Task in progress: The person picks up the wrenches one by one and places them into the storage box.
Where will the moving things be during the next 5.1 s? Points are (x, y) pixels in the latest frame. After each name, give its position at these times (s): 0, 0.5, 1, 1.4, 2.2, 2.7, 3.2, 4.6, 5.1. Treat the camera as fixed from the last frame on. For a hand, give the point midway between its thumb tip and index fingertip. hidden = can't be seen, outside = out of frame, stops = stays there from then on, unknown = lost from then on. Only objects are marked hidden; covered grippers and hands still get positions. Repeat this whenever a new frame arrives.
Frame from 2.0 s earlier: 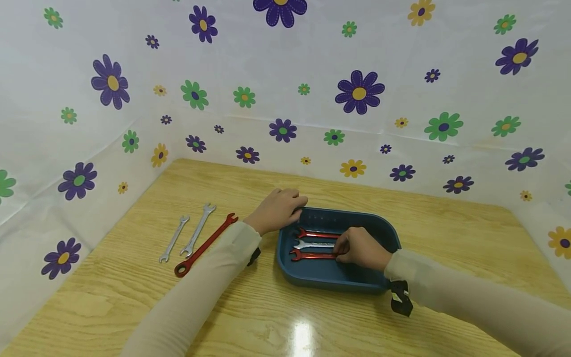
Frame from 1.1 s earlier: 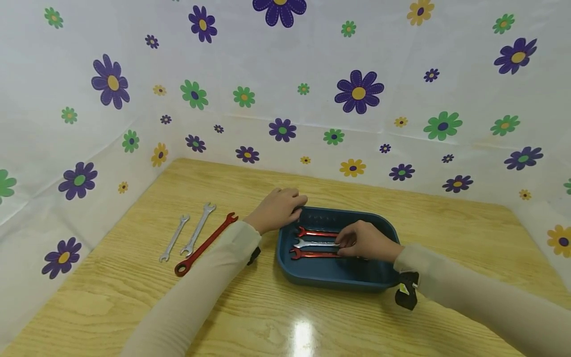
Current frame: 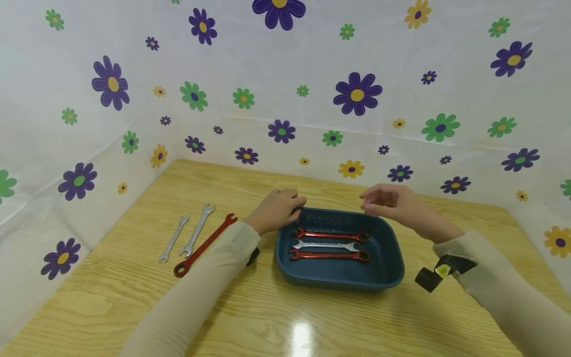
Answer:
left hand: (291, 208) (291, 208) (291, 208) (291, 208) (291, 208) (293, 206) (291, 207) (273, 199) (242, 197)
right hand: (349, 202) (369, 190) (375, 204) (372, 213) (370, 218) (375, 220) (372, 221) stops

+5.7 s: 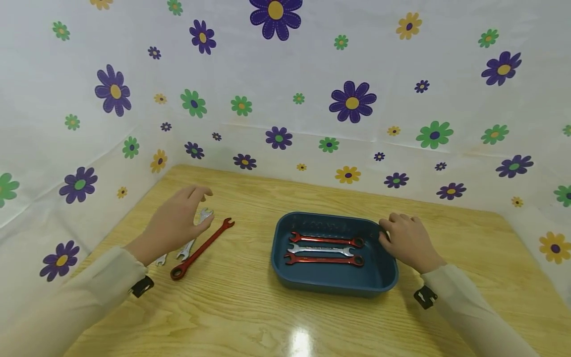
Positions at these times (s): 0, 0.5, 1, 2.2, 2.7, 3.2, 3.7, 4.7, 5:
left hand: (208, 204) (201, 218) (205, 230) (204, 244) stops

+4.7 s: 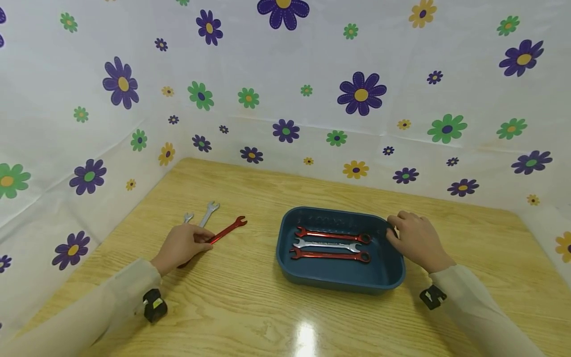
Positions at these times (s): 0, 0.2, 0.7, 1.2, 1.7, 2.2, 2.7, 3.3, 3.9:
large red combination wrench: (212, 241) (213, 241) (214, 242) (214, 239) (220, 228) (239, 222) (264, 219) (302, 224) (334, 230)
left hand: (210, 238) (210, 239) (210, 239) (211, 237) (215, 228) (231, 223) (254, 221) (287, 225) (314, 230)

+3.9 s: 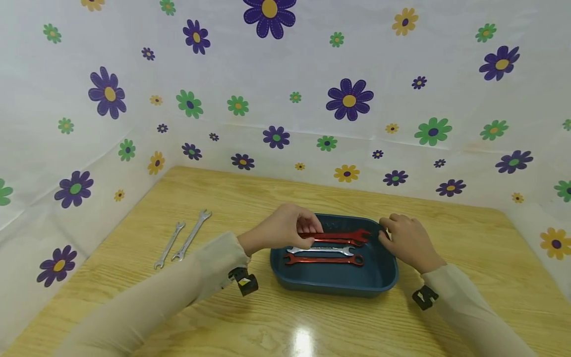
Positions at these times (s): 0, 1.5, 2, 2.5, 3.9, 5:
large red combination wrench: (326, 235) (335, 258) (332, 261) (331, 264) (327, 272) (328, 270)
left hand: (306, 235) (320, 253) (318, 258) (316, 261) stops

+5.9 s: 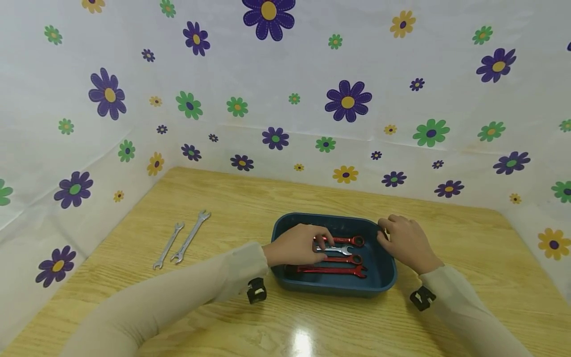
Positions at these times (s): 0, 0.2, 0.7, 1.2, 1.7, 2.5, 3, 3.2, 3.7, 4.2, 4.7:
larger silver open-end wrench: (192, 237) (192, 237) (192, 237) (192, 237) (192, 237) (192, 237) (192, 237) (192, 237) (192, 237) (193, 249) (193, 248)
left hand: (317, 247) (312, 238) (289, 219) (250, 205) (215, 200) (196, 212) (193, 222) (190, 223) (189, 228) (189, 240) (189, 242)

